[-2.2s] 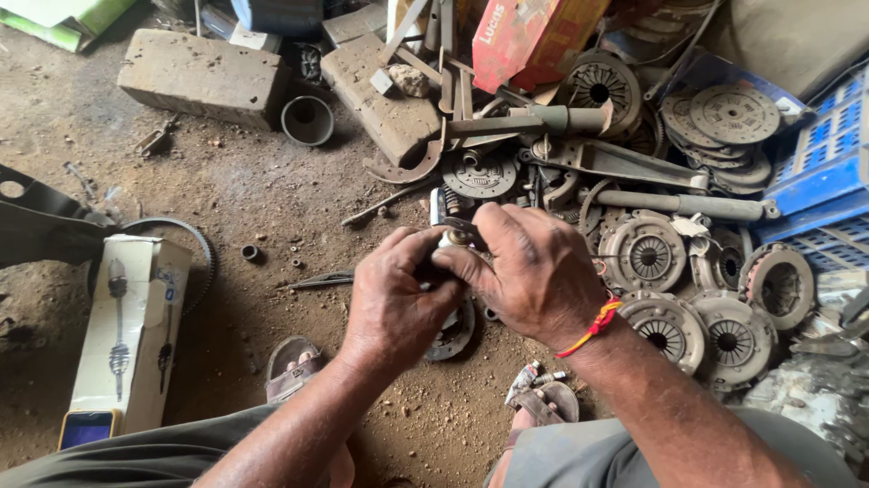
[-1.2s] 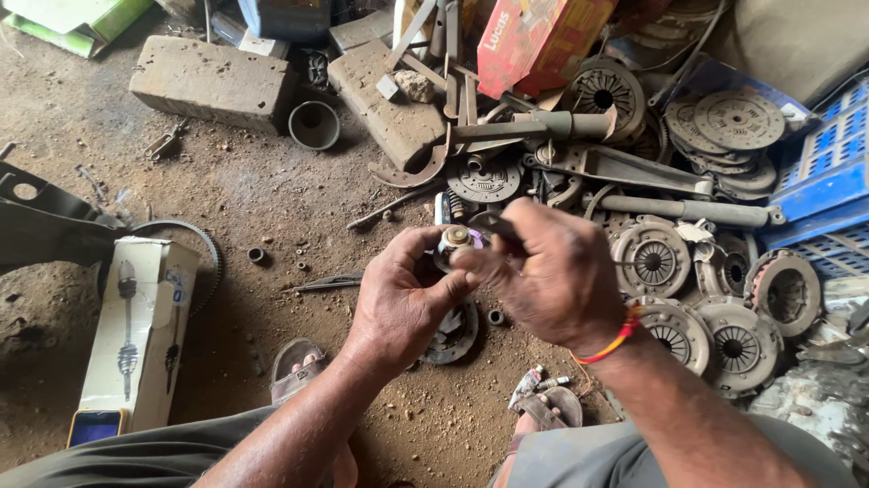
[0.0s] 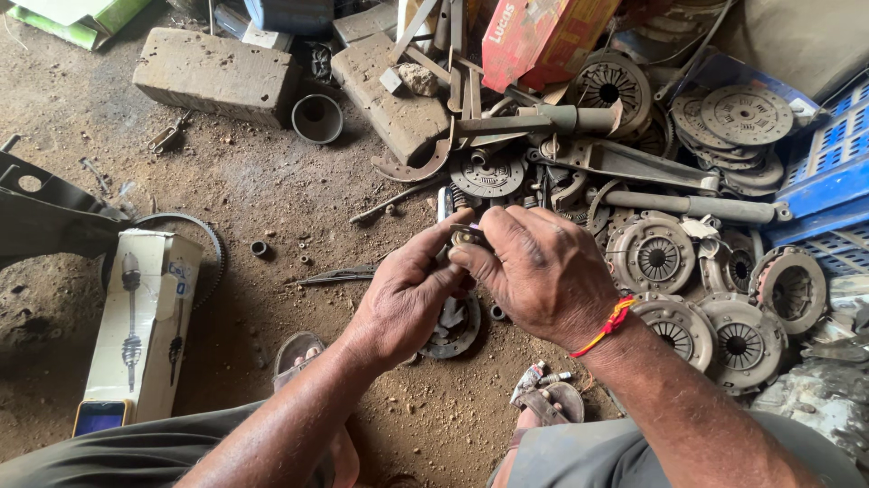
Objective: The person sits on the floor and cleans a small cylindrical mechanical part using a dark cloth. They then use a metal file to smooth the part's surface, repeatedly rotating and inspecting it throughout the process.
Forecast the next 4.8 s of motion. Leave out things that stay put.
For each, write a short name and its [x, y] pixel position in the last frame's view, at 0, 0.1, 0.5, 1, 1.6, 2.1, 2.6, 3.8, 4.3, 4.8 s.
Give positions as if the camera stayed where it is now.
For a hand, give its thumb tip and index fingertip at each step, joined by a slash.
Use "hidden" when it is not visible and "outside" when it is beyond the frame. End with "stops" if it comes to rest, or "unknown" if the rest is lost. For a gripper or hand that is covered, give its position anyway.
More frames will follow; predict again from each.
flat metal file: [532, 244] [538, 244] [536, 244] [539, 240] [535, 241] [538, 244] [535, 247] [532, 243] [547, 248] [547, 253]
left hand: [463, 263]/[469, 213] [459, 261]/[461, 212] [453, 265]/[460, 212] [456, 254]/[457, 224] [452, 252]/[457, 223] [452, 254]/[458, 223] [444, 246]/[455, 213] [468, 262]/[460, 234] [460, 260]/[456, 252] [461, 259]/[454, 230]
right hand: [453, 251]/[498, 241] [449, 252]/[493, 249] [448, 250]/[494, 238] [448, 247]/[491, 237] [445, 239]/[485, 237] [450, 240]/[491, 238] [447, 243]/[488, 250] [451, 252]/[489, 233] [445, 247]/[485, 248] [445, 251]/[483, 251]

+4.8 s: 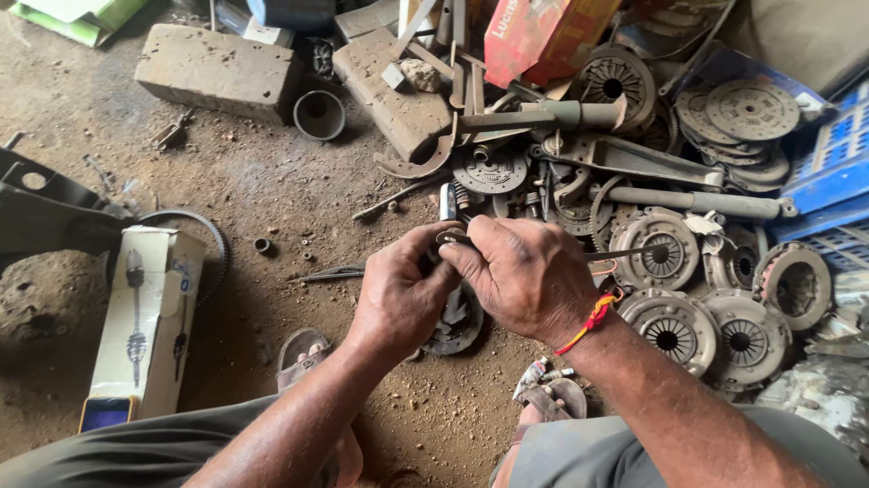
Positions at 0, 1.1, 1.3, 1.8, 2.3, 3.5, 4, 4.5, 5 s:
flat metal file: [549, 249] [574, 289] [571, 290] [567, 299] [552, 306] [540, 297] [542, 300] [539, 293] [547, 271]
left hand: [462, 255]/[454, 226] [473, 260]/[467, 244] [460, 257]/[458, 241] [452, 258]/[456, 246] [459, 261]/[459, 250] [446, 253]/[448, 236] [448, 257]/[451, 243] [457, 264]/[458, 258] [478, 259]/[473, 230]
right hand: [445, 248]/[484, 248] [476, 251]/[455, 213] [469, 249]/[450, 213] [472, 246]/[451, 212] [472, 245]/[452, 215] [470, 241]/[454, 212] [468, 244]/[452, 215] [465, 240]/[454, 214] [491, 225]/[479, 199]

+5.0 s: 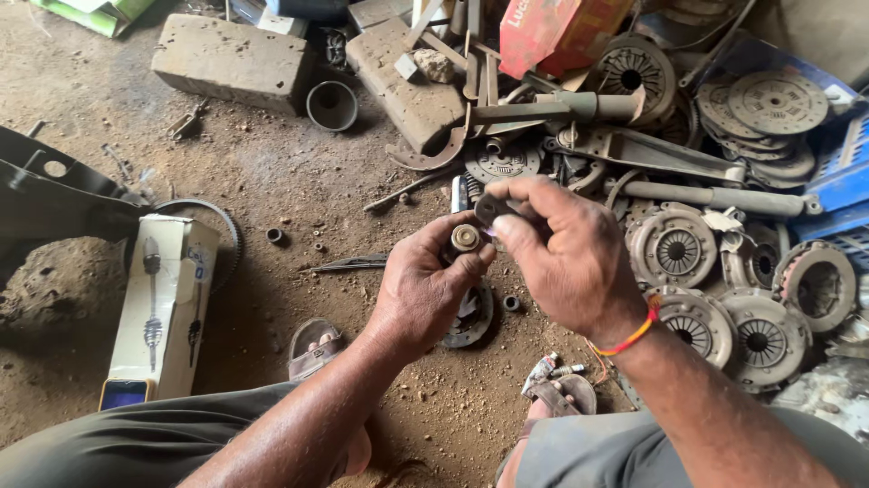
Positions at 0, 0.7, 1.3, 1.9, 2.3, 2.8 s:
small cylindrical metal part: [464, 240] [471, 252] [460, 260] [440, 232] [472, 245] [452, 250]
flat metal file: [563, 264] [607, 207] [577, 226] [545, 223] [587, 215] [576, 248]
left hand: [493, 251]/[487, 222] [489, 274]/[485, 258] [474, 281]/[461, 269] [462, 245]/[461, 224] [492, 263]/[482, 255] [465, 268]/[455, 257]
right hand: [506, 216]/[494, 190] [504, 250]/[491, 232] [494, 250]/[478, 241] [492, 211]/[487, 202] [492, 246]/[497, 231] [454, 257]/[481, 248]

